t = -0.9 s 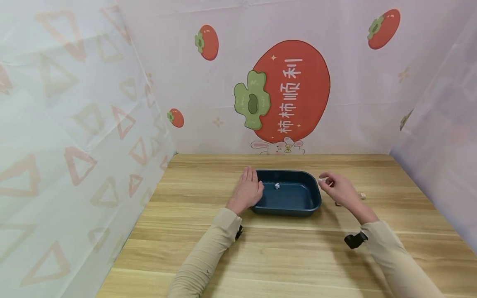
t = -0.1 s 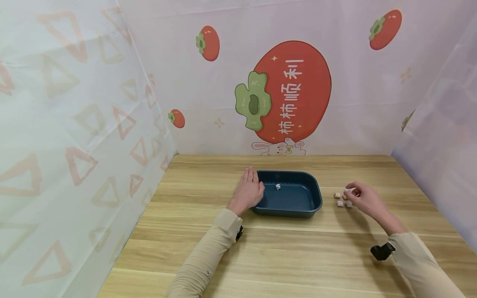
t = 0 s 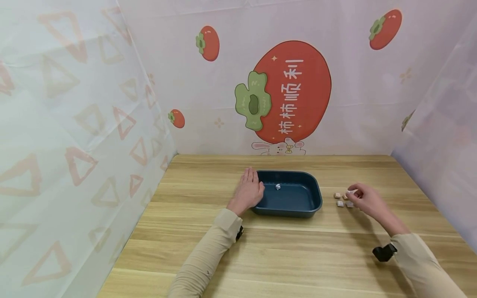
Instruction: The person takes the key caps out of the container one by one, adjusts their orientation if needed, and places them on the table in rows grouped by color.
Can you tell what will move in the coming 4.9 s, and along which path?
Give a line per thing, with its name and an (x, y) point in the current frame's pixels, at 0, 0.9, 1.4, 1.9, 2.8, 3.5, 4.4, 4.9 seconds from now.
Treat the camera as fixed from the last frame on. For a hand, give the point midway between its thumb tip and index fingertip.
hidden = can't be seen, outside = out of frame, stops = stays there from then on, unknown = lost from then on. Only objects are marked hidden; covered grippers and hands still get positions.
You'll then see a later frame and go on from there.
white key cap: (349, 193) (357, 202) (358, 203) (359, 204) (358, 205) hidden (358, 204) (358, 204)
right hand: (349, 194) (358, 203) (358, 202) (362, 202) (363, 209) (332, 189) (290, 186) (282, 186)

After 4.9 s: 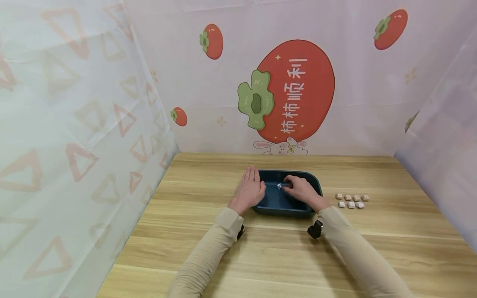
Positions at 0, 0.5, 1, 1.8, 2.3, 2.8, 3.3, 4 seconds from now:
white key cap: (279, 186) (279, 186) (280, 186) (281, 187) (287, 188) (294, 186) (307, 182) (333, 183)
right hand: (284, 186) (278, 185) (277, 185) (280, 187) (287, 188) (295, 188) (308, 183) (334, 184)

